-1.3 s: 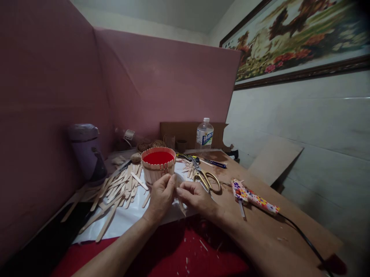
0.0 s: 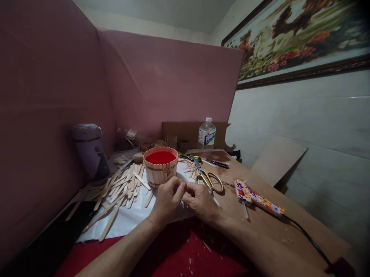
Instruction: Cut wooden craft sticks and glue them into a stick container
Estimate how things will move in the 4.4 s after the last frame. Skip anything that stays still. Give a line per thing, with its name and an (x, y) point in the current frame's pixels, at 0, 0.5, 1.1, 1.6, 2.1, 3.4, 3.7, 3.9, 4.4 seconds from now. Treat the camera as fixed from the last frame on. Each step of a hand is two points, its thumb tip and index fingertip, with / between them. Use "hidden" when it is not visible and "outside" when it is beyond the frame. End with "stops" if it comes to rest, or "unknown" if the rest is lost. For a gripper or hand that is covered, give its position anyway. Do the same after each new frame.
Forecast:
gold-handled scissors: (205, 176) (205, 176) (205, 176) (205, 176) (201, 177) (201, 195) stops
wooden craft stick: (183, 199) (180, 195) (183, 199) (180, 192) (179, 186) (177, 187) (177, 187) (176, 187) (179, 185)
left hand: (185, 184)/(181, 193) (177, 174)/(173, 186) (182, 178)/(180, 187) (178, 177)/(176, 185) (182, 178)/(181, 183) (184, 172)/(181, 177) (183, 172)/(179, 181) (182, 172)/(179, 181) (185, 169)/(181, 179)
right hand: (184, 194)/(184, 199) (185, 182)/(184, 190) (181, 189)/(185, 194) (185, 187)/(180, 190) (208, 173)/(209, 179) (192, 192)/(194, 197) (188, 199)/(189, 202) (189, 199)/(187, 200) (191, 193)/(189, 202)

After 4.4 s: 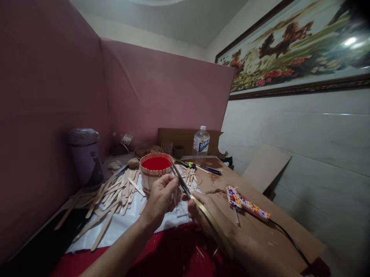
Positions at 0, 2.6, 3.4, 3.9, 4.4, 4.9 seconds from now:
gold-handled scissors: (195, 201) (201, 187) (194, 176) (202, 182) stops
wooden craft stick: (176, 191) (185, 183) (188, 202) (193, 218) (195, 217) (191, 220)
left hand: (181, 176)/(177, 186) (185, 176)/(181, 188) (190, 199)/(183, 207) (190, 204)/(187, 209) stops
right hand: (187, 198)/(185, 208) (186, 194)/(183, 199) (196, 183)/(195, 178) (179, 174)/(177, 171) (175, 176)/(176, 174) (176, 178)/(176, 174)

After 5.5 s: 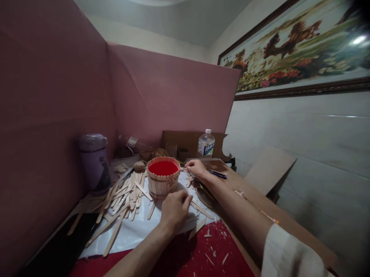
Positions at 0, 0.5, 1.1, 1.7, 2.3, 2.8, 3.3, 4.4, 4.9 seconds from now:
small cut piece of craft stick: (183, 168) (188, 185) (187, 189) (191, 190) stops
left hand: (190, 196)/(190, 203) (191, 187)/(190, 195) (192, 190)/(188, 199) (192, 191)/(188, 198) (193, 189)/(192, 197) (192, 193)/(193, 199) (194, 191)/(191, 197) (194, 193)/(191, 193) (193, 193)/(190, 193)

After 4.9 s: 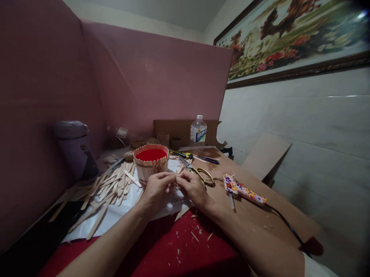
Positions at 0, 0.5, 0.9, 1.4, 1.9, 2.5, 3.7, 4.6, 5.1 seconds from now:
craft-stick container with red lining: (151, 163) (151, 163) (151, 163) (151, 163) (154, 163) (159, 175) (157, 170) (160, 170) (161, 169)
small cut piece of craft stick: (176, 176) (175, 177) (175, 174) (175, 176) (176, 175) (177, 170) (163, 170) (169, 168) (170, 167)
left hand: (179, 176)/(177, 178) (179, 175)/(176, 178) (178, 173)/(174, 177) (178, 175)/(173, 178) (153, 157)/(154, 154) (154, 164)/(151, 160) (153, 156)/(160, 151) (165, 166)/(161, 148) (165, 166)/(160, 149)
right hand: (176, 178)/(179, 185) (176, 176)/(179, 184) (174, 177)/(177, 183) (175, 176)/(178, 181) (178, 173)/(181, 178) (181, 171)/(182, 178) (173, 174)/(169, 173) (180, 170)/(173, 173) (176, 163)/(177, 162)

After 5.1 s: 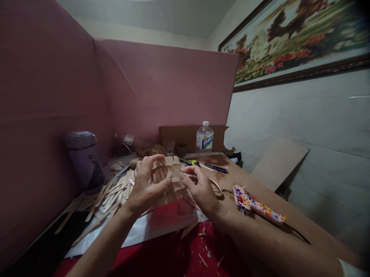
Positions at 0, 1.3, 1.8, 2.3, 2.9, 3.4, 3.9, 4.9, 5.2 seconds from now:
craft-stick container with red lining: (166, 180) (171, 182) (172, 182) (172, 183) (171, 183) (172, 184) stops
small cut piece of craft stick: (176, 179) (180, 183) (181, 183) (181, 185) (180, 187) (182, 185) (184, 184) (185, 184) (182, 184)
left hand: (170, 178)/(165, 159) (175, 179)/(171, 161) (178, 179)/(171, 161) (176, 181)/(173, 162) (173, 178)/(172, 162) (166, 175)/(169, 164) (179, 182)/(172, 160) (180, 182)/(172, 165) (176, 181)/(172, 164)
right hand: (181, 174)/(182, 173) (190, 177)/(187, 176) (190, 184)/(189, 179) (187, 183)/(185, 185) (185, 182)/(184, 188) unknown

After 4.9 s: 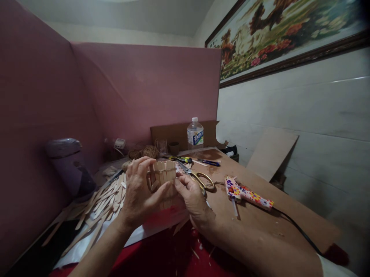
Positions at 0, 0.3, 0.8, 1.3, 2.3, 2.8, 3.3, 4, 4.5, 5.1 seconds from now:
left hand: (167, 180)/(158, 163) (163, 179)/(157, 163) (164, 177)/(157, 162) (164, 177)/(154, 164) (164, 177)/(155, 164) (164, 178)/(156, 163) (162, 177)/(157, 163) (163, 177)/(157, 163) (166, 178)/(156, 163) (161, 177)/(150, 161)

